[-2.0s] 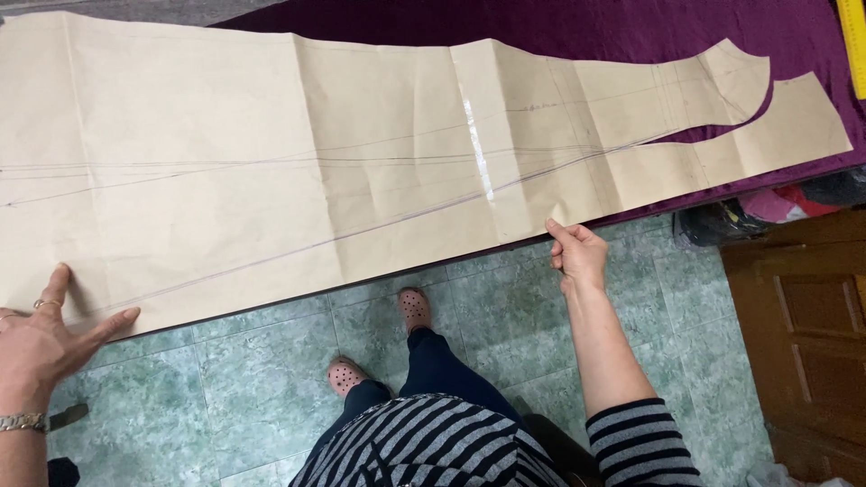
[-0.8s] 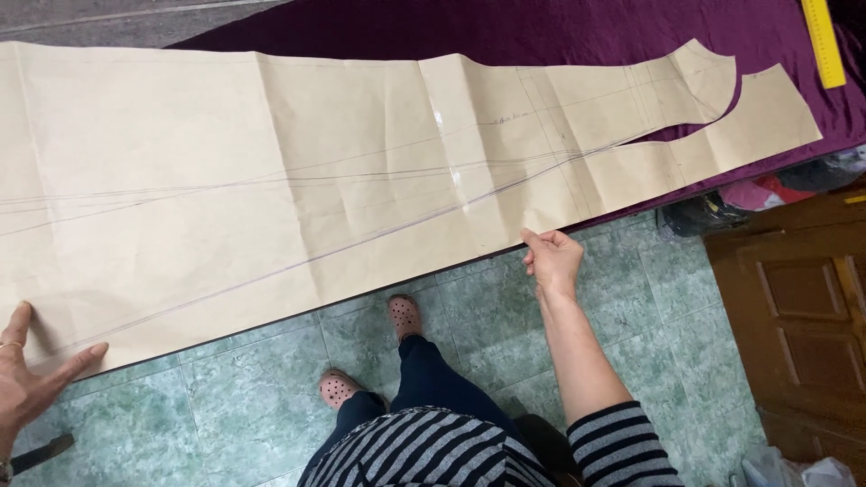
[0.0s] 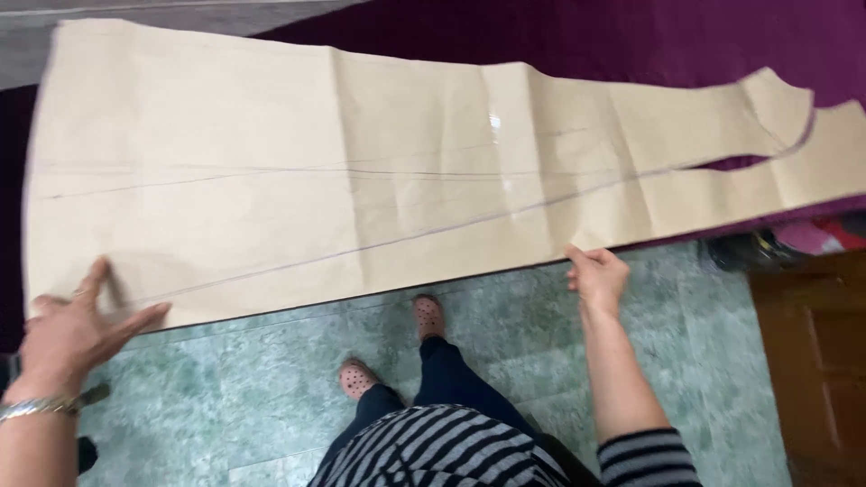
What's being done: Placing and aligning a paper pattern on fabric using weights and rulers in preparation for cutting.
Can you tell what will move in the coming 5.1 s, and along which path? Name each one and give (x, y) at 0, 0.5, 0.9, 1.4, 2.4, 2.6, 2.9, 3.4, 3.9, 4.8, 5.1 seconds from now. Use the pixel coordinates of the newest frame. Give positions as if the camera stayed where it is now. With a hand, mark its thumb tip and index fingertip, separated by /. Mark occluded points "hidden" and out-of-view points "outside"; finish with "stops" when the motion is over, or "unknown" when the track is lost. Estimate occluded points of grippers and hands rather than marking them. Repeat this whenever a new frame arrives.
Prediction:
beige paper dress pattern: (406, 173) (401, 187) (401, 187) (401, 187) (348, 151) (351, 150) (418, 177) stops
left hand: (169, 307)/(100, 260) (169, 309)/(97, 265) (167, 307)/(95, 263) (164, 302)/(92, 263) (66, 322)/(40, 329) (67, 323)/(39, 334) (85, 324)/(56, 321) (140, 329)/(144, 323) (142, 339)/(137, 330) (360, 262)/(350, 164) (366, 272)/(362, 170)
right hand: (569, 245)/(577, 260) (460, 216)/(467, 203) (237, 261)/(234, 216) (319, 210)/(328, 170) (323, 212)/(329, 168) (318, 211)/(328, 167) (315, 212)/(325, 168) (312, 213)/(319, 170) (321, 212)/(325, 170) (353, 217)/(343, 173) (525, 180)/(524, 167)

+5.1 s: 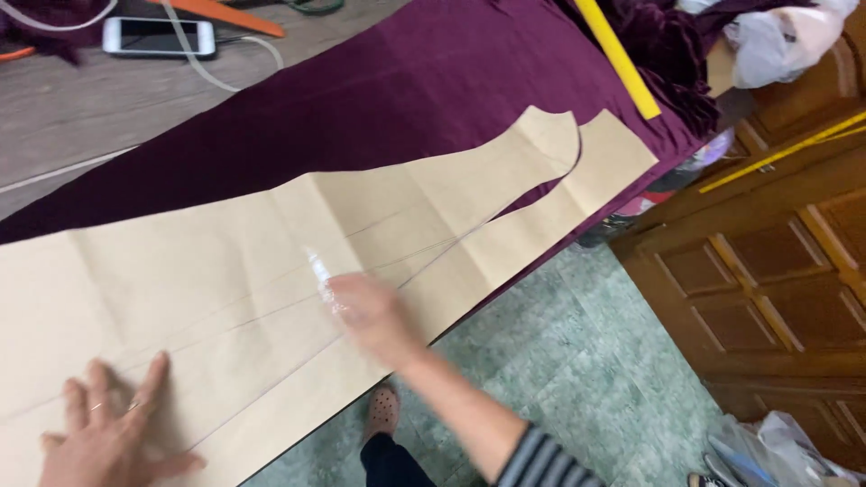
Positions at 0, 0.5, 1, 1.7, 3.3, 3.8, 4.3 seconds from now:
beige paper dress pattern: (230, 338) (230, 338) (263, 315) (269, 315) (316, 269) (318, 269) (272, 313)
left hand: (206, 466)/(157, 353) (166, 405)/(185, 339) (190, 470)/(171, 342) (206, 466)/(183, 340) unknown
right hand: (337, 306)/(331, 292) (578, 240)/(565, 245) (566, 241)/(555, 251) (551, 241)/(564, 253) (557, 240)/(560, 248) (556, 242)/(559, 249) (562, 243)/(574, 247)

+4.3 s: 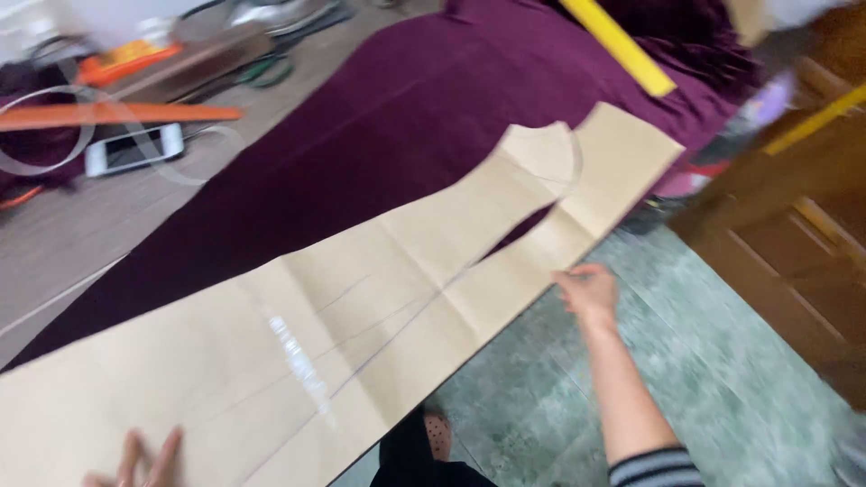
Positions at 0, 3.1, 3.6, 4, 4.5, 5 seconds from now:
beige paper dress pattern: (250, 392) outside stops
left hand: (152, 470)/(184, 426) outside outside outside outside outside

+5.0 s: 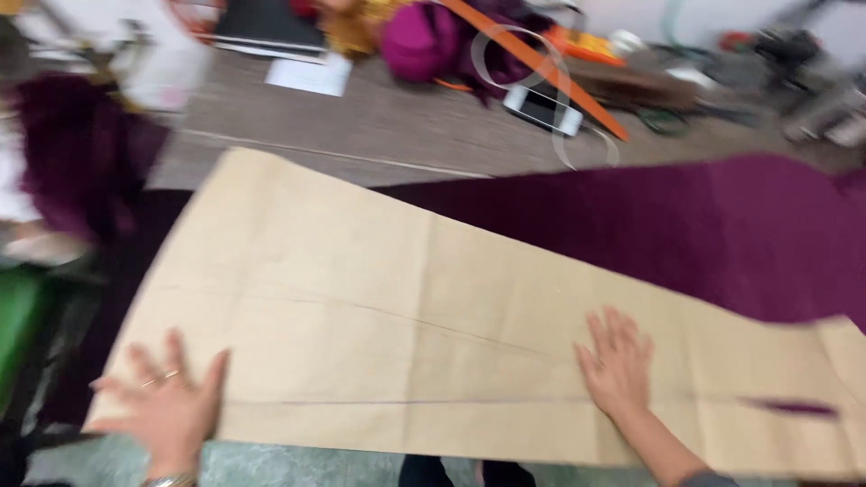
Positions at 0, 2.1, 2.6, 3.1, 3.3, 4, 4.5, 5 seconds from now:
long dark brown wooden weight: (636, 87) (636, 87) (597, 80) (649, 93) (675, 156) (636, 359) (608, 353) (603, 347)
right hand: (581, 348)/(592, 314) (648, 220)/(660, 195) (614, 97)/(620, 66) (653, 114)/(671, 89) (680, 184)/(711, 158) (655, 376)/(657, 343) (646, 372)/(653, 337) outside

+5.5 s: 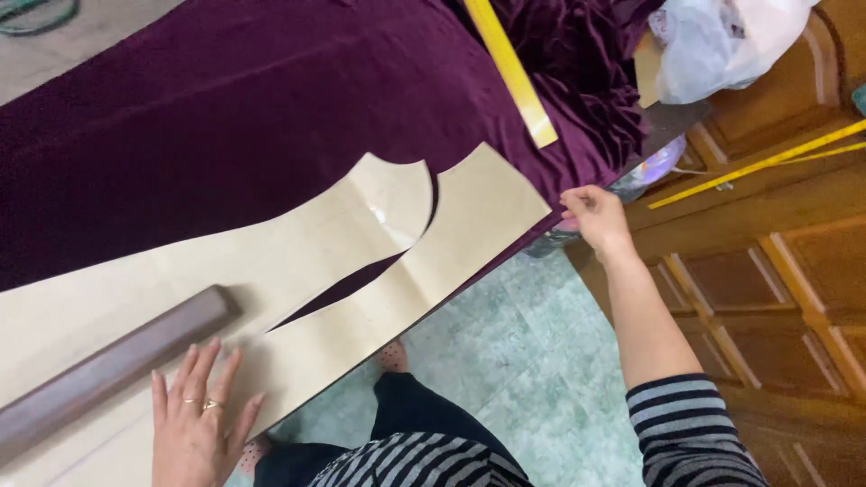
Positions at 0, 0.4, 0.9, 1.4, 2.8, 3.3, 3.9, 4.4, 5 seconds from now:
beige paper dress pattern: (203, 331) (203, 331) (232, 336) (109, 392) (215, 356) (207, 362) (250, 328) (257, 313) (246, 313)
long dark brown wooden weight: (101, 373) (101, 373) (101, 373) (95, 378) (95, 372) (84, 381) (135, 354) stops
left hand: (258, 398)/(235, 354) (318, 398)/(289, 342) (246, 385)/(218, 341) (170, 374)/(139, 331) (172, 380)/(135, 337) (170, 378)/(136, 335) (364, 355)/(351, 307) (377, 355)/(370, 304) (376, 349)/(369, 301)
right hand: (565, 197)/(562, 197) (553, 189)/(553, 190) (541, 198)/(547, 201) (544, 207)/(550, 204) (548, 212)/(559, 217) stops

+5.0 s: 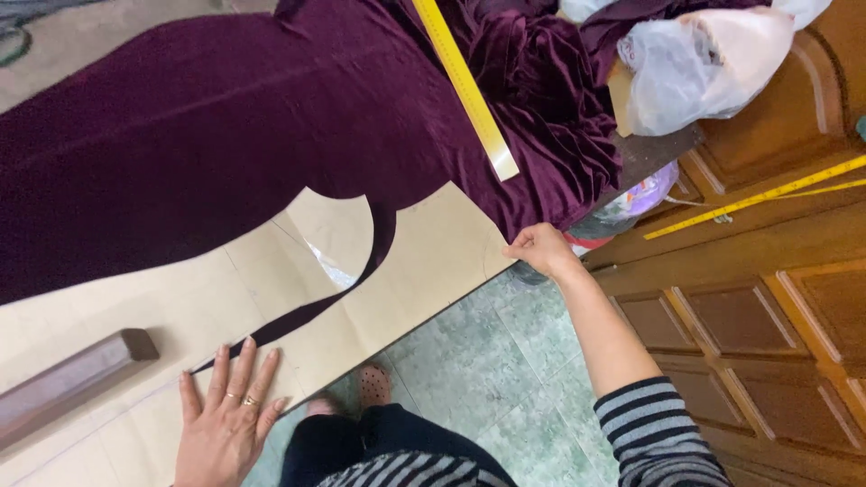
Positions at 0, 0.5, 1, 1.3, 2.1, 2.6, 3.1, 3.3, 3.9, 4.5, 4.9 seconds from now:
beige paper dress pattern: (176, 352) (164, 357) (194, 353) (204, 351) stops
flat yellow ruler: (457, 70) (457, 70) (457, 70) (457, 70) (457, 70) (457, 70) (457, 70) (462, 69) (445, 66) (400, 42) (318, 312)
left hand: (285, 403)/(276, 352) (310, 383)/(313, 339) (472, 267)/(449, 228) (480, 264)/(453, 227) (482, 264)/(462, 225) (482, 263)/(462, 224) (481, 262)/(460, 223) (481, 263)/(460, 224) (484, 259)/(463, 213) (477, 270)/(452, 228) (475, 269)/(451, 235)
right hand: (502, 251)/(515, 254) (502, 249)/(515, 255) (505, 252)/(513, 252) (537, 211)/(543, 218) (544, 199)/(547, 169) (526, 198)/(531, 166) (493, 198)/(487, 171) (505, 149)/(503, 136) (475, 128)/(484, 116) (485, 124)/(483, 119) (416, 244)/(412, 245)

